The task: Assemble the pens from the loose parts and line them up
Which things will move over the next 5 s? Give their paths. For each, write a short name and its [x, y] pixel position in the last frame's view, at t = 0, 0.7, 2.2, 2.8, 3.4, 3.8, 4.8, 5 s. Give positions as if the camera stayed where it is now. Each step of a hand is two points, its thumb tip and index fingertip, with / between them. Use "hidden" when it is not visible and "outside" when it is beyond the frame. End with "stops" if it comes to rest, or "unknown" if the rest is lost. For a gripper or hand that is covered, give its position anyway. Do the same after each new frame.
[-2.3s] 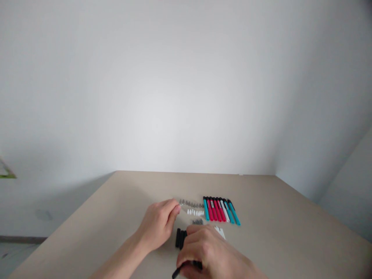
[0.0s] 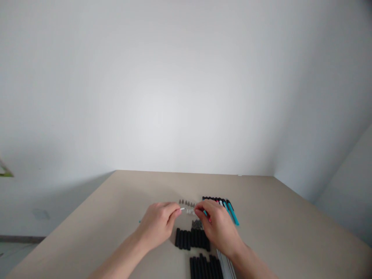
teal pen barrel: [141, 222] [143, 224] hidden hidden [145, 222] [153, 218] [175, 206] [189, 207]
white ink refill: [181, 208] [186, 215] [186, 213] [207, 238] [233, 271] hidden hidden hidden
left hand: [178, 209]/[178, 220] [182, 215]/[182, 226] [181, 213]/[186, 213] [185, 217]/[192, 208] [174, 213]/[189, 207] [172, 206]/[182, 204] [174, 197]/[176, 195] [185, 202]/[187, 205]
right hand: [198, 210]/[195, 216] [200, 212]/[191, 215] [194, 221]/[195, 233] [218, 230]/[217, 236] [237, 254]/[231, 259] [225, 231]/[222, 238] [191, 219]/[192, 230] [197, 208]/[202, 223]

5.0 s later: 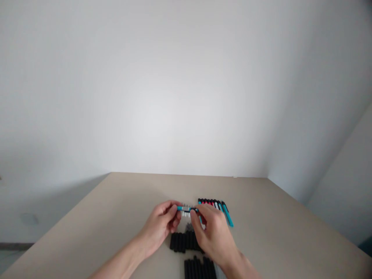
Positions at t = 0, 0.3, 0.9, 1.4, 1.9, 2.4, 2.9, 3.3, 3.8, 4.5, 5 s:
teal pen barrel: [185, 209] [189, 209] [203, 198] [230, 216] [229, 213] [230, 202] [229, 213] [229, 213] [229, 215] hidden hidden
small white plastic plunger: hidden hidden hidden hidden [174, 211] [175, 214] [179, 215] stops
left hand: [181, 205]/[183, 208] [186, 214]/[188, 224] [171, 199]/[170, 204] [166, 204]/[169, 208] [173, 213]/[177, 212] [174, 216]/[175, 218] [177, 216]/[181, 222] [177, 216]/[182, 222] [171, 209]/[167, 226] [178, 218]/[173, 237] [177, 218]/[169, 234]
right hand: [193, 211]/[197, 226] [195, 204]/[197, 216] [212, 194]/[209, 200] [231, 198]/[232, 207] [230, 202]/[229, 207] [232, 201]/[231, 206] [230, 202]/[227, 202] [230, 202]/[226, 202] [230, 202]/[226, 202] [223, 218]/[208, 191] [222, 221]/[208, 191]

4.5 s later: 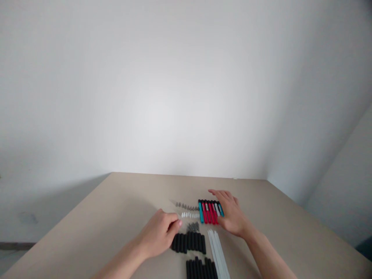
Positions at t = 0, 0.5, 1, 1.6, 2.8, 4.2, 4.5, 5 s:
white pen barrel: [217, 209] [219, 211] [226, 203] [220, 204] [176, 206] [182, 217] stops
left hand: [181, 219]/[176, 237] [180, 218]/[172, 234] [179, 217]/[171, 232] [179, 215]/[173, 232] [176, 207]/[183, 197] [182, 219]/[186, 221] [183, 219]/[185, 223] [183, 219]/[185, 224]
right hand: [225, 219]/[209, 192] [223, 222]/[210, 192] [222, 201]/[231, 190] [216, 202]/[223, 191] [206, 215]/[200, 213] [189, 217]/[184, 217] [189, 218]/[183, 215] [189, 218]/[181, 215]

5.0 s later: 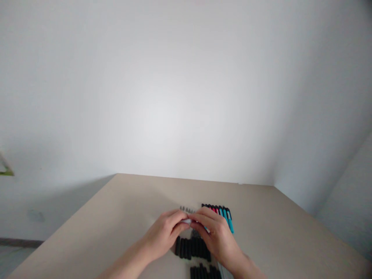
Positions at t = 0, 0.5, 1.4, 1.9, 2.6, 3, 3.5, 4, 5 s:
white pen barrel: [186, 221] [184, 217] [183, 218] [181, 221] [175, 214] [180, 224] [179, 222] stops
white ink refill: hidden hidden [235, 268] [235, 259] [196, 213] [193, 222] [193, 222] [190, 218] [191, 218]
left hand: [187, 223]/[188, 229] [184, 219]/[191, 220] [185, 219]/[190, 220] [185, 223]/[189, 225] [181, 213]/[182, 219] [185, 224]/[186, 228] [183, 223]/[185, 228] [182, 219]/[184, 224] [182, 219]/[184, 225]
right hand: [193, 223]/[185, 219] [211, 218]/[208, 224] [233, 241]/[231, 244] [220, 225]/[217, 229] [210, 214]/[209, 222] [202, 219]/[203, 230] [205, 224]/[202, 229] [205, 231]/[203, 230] [209, 232]/[205, 235]

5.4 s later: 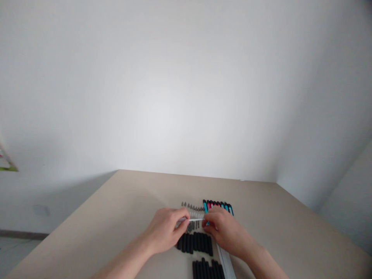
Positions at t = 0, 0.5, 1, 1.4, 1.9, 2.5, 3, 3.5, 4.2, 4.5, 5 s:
white pen barrel: [181, 220] [181, 220] [180, 219] [179, 219] [179, 219] [182, 220] [183, 221] [182, 220] [172, 209] stops
white ink refill: [195, 219] [195, 219] [195, 218] [194, 217] [194, 218] [193, 220] [194, 221] [193, 219] [176, 186] [170, 185] [167, 185]
small metal spring: hidden hidden [204, 228] [205, 217] [203, 217] [197, 220] [197, 221] [197, 218] [177, 181] [169, 180] [166, 180]
left hand: [187, 219]/[188, 225] [186, 219]/[188, 224] [185, 218]/[187, 224] [184, 218]/[186, 223] [184, 217]/[186, 223] [188, 220]/[190, 224] [188, 223]/[190, 227] [187, 220]/[188, 227] [174, 192]/[174, 193] [175, 195]/[174, 197] [171, 193]/[171, 192]
right hand: [209, 226]/[204, 231] [209, 227]/[205, 232] [209, 227]/[206, 233] [211, 215]/[208, 221] [211, 217]/[208, 222] [202, 218]/[198, 223] [200, 218]/[199, 227] [201, 219]/[197, 220] outside/[197, 262] [205, 277]/[192, 261] outside/[195, 264]

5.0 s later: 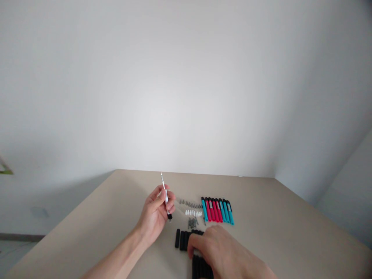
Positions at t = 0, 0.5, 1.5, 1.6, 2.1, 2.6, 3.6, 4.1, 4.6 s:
white pen barrel: [167, 204] [167, 203] [171, 205] [173, 205] [175, 208] [178, 210] stops
black pen front section: [194, 267] [195, 269] [196, 218] [200, 209] [201, 203] [192, 209] [192, 214] stops
white ink refill: [163, 182] [166, 181] [181, 199] [183, 202] [187, 205] hidden hidden hidden hidden
left hand: [167, 190]/[168, 189] [168, 190]/[171, 190] [178, 201]/[178, 213] [179, 202]/[179, 213] [180, 204]/[180, 215] [182, 211]/[186, 211] [184, 214]/[186, 216] [184, 210]/[189, 212] [184, 212]/[184, 215]
right hand: outside/[192, 260] [206, 264]/[195, 270] [196, 220]/[194, 220] [201, 208]/[201, 208] [204, 201]/[204, 203] [194, 209]/[194, 211] [195, 211]/[201, 231] [196, 209]/[203, 228] [195, 210]/[205, 228]

